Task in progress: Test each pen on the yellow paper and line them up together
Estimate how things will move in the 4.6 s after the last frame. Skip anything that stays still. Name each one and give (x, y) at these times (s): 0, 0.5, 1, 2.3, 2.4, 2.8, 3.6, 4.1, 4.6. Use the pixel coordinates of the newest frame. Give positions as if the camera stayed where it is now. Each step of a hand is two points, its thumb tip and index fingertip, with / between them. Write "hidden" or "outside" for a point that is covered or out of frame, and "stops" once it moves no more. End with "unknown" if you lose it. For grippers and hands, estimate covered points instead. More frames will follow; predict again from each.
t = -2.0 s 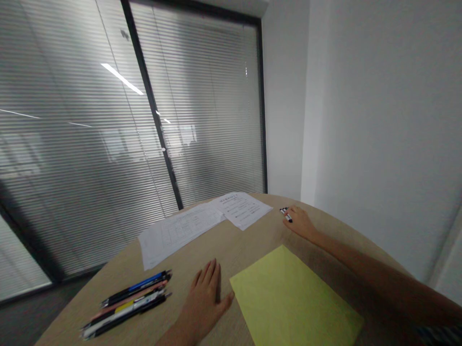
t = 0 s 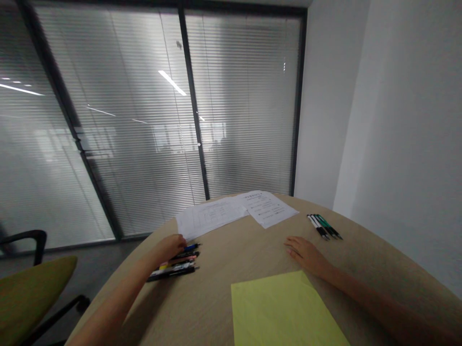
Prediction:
blue pen: hidden (199, 224) (228, 235) (215, 236) (216, 236) (219, 237) (244, 248) (260, 244) (261, 253)
black pen grip sleeve: hidden (198, 241) (234, 251) (227, 246) (228, 246) (230, 248) (257, 261) (277, 243) (277, 249)
small pen tip cone: hidden (198, 251) (238, 260) (234, 251) (234, 252) (236, 254) (265, 269) (286, 243) (286, 248)
right hand: (289, 250)/(284, 245) (289, 250)/(284, 246) (289, 249)/(284, 245) (291, 250)/(284, 245) (290, 250)/(284, 245) (290, 251)/(284, 245) (267, 275)/(266, 281) (285, 239)/(287, 252) (286, 243)/(289, 255)

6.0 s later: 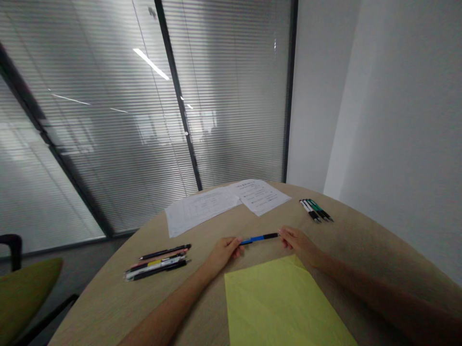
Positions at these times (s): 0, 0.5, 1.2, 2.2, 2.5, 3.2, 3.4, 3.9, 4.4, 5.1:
blue pen: (255, 239) (255, 239) (255, 238) (247, 228) (249, 230) (254, 237) (252, 234) (239, 220) (260, 221) (244, 213)
black pen grip sleeve: (271, 235) (271, 236) (270, 234) (260, 221) (262, 224) (269, 234) (266, 231) (250, 212) (273, 212) (253, 203)
thin ink refill: hidden hidden hidden hidden hidden hidden (278, 228) (285, 212) (260, 236) (238, 235)
small pen tip cone: (279, 235) (279, 235) (279, 233) (288, 231) hidden hidden hidden (287, 233) stops
left hand: (243, 238)/(243, 252) (242, 237)/(243, 252) (242, 237)/(243, 251) (234, 227)/(239, 243) (237, 230)/(240, 245) (240, 235)/(243, 251) (239, 233)/(241, 249) (229, 223)/(231, 233) (248, 229)/(254, 231) (234, 222)/(239, 228)
right hand: (279, 231)/(282, 243) (279, 231)/(281, 242) (279, 231)/(281, 241) (290, 233)/(290, 235) (289, 233)/(285, 228) (280, 232)/(276, 233) (284, 228)/(281, 230) (298, 215)/(296, 215) (271, 244)/(275, 251) (285, 230)/(285, 232)

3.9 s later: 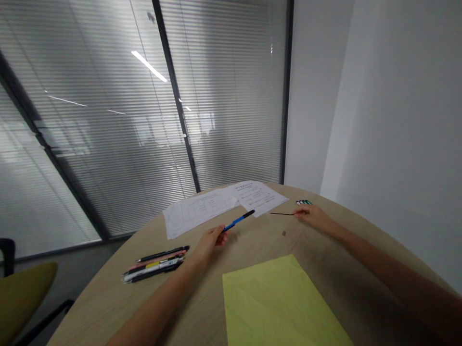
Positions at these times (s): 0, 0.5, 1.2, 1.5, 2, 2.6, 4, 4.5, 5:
blue pen: (237, 221) (258, 222) (242, 214) (247, 220) (252, 221) (247, 224) (250, 230) (248, 233) (238, 221)
black pen grip sleeve: (248, 213) (271, 213) (251, 204) (257, 212) (262, 213) (258, 217) (264, 227) (263, 232) (272, 221)
thin ink refill: (282, 213) (257, 237) (236, 236) (240, 244) (245, 241) (263, 227) (265, 234) stops
left hand: (227, 224)/(229, 234) (246, 229)/(252, 232) (232, 223)/(237, 229) (236, 228)/(240, 235) (241, 230)/(246, 236) (236, 228)/(237, 238) (238, 234)/(238, 236) (237, 234)/(237, 235) (225, 227)/(225, 228)
right hand: (295, 216)/(293, 216) (269, 245)/(273, 251) (283, 231)/(282, 233) (275, 231)/(276, 234) (255, 251)/(259, 261) (269, 240)/(271, 245) (271, 227)/(267, 227) (267, 233)/(264, 230) (277, 224)/(272, 219)

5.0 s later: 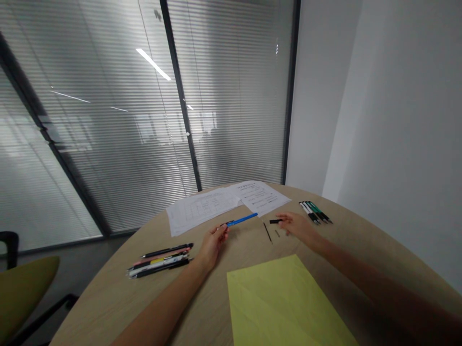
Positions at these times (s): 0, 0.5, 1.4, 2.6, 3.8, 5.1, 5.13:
blue pen: (241, 220) (241, 221) (242, 221) (235, 230) (225, 224) (251, 239) (251, 239)
black pen grip sleeve: (275, 221) (261, 230) (263, 234) (258, 236) stops
left hand: (229, 226)/(228, 227) (229, 225)/(228, 227) (229, 226)/(228, 227) (221, 225)/(219, 230) (217, 218)/(218, 217) (251, 249)/(250, 255) (251, 251)/(251, 257)
right hand: (280, 224)/(275, 219) (264, 235)/(262, 235) (265, 240)/(263, 229) (271, 234)/(263, 225) (268, 235)/(261, 229) (257, 226)/(254, 224) (256, 227)/(253, 224)

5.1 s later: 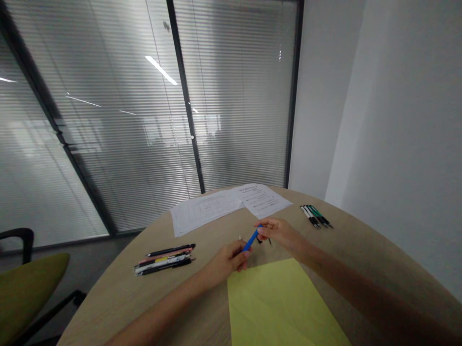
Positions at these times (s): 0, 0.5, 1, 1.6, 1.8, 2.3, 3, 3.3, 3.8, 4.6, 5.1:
blue pen: (250, 241) (221, 237) (225, 243) (229, 245) (232, 248) (233, 250) (234, 251) (229, 247) (233, 250) (235, 250) (235, 255)
black pen grip sleeve: (259, 240) (259, 240) (259, 240) (259, 240) (259, 240) (259, 239) (259, 237) (259, 236) (257, 237) (252, 239) (249, 249)
small white plastic clicker piece: (240, 238) (241, 239) (248, 244) (248, 236) (248, 233) (248, 238) hidden hidden hidden hidden hidden
left hand: (251, 253)/(250, 259) (222, 247)/(224, 252) (226, 251)/(226, 258) (227, 252)/(228, 260) (228, 254)/(230, 261) (229, 256)/(231, 262) (230, 257)/(232, 261) (228, 254)/(230, 260) (229, 257)/(231, 257) (230, 258)/(232, 258) (231, 260)/(233, 261)
right hand: (256, 230)/(253, 227) (246, 240)/(242, 235) (249, 237)/(247, 242) unknown

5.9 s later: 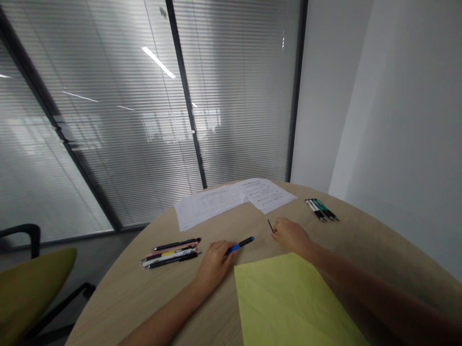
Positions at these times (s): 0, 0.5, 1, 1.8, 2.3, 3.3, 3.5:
blue pen: (236, 247) (229, 245) (227, 242) (231, 246) (228, 241) (233, 246) (234, 246)
black pen grip sleeve: (245, 242) (239, 241) (236, 238) (241, 242) (235, 232) (243, 242) (244, 242)
thin ink refill: (271, 227) (259, 231) (260, 232) (257, 238) hidden hidden hidden
small metal spring: hidden hidden hidden hidden (284, 231) (261, 235) (261, 236)
left hand: (234, 252)/(237, 251) (225, 250)/(229, 246) (224, 247)/(227, 243) (227, 251)/(231, 246) (228, 245)/(231, 242) (229, 251)/(233, 247) (230, 251)/(233, 248)
right hand: (275, 233)/(276, 236) (272, 232)/(271, 235) (276, 232)/(273, 234) (268, 235)/(267, 239) (280, 223)/(280, 224) (272, 236)/(256, 229) (270, 236)/(256, 229)

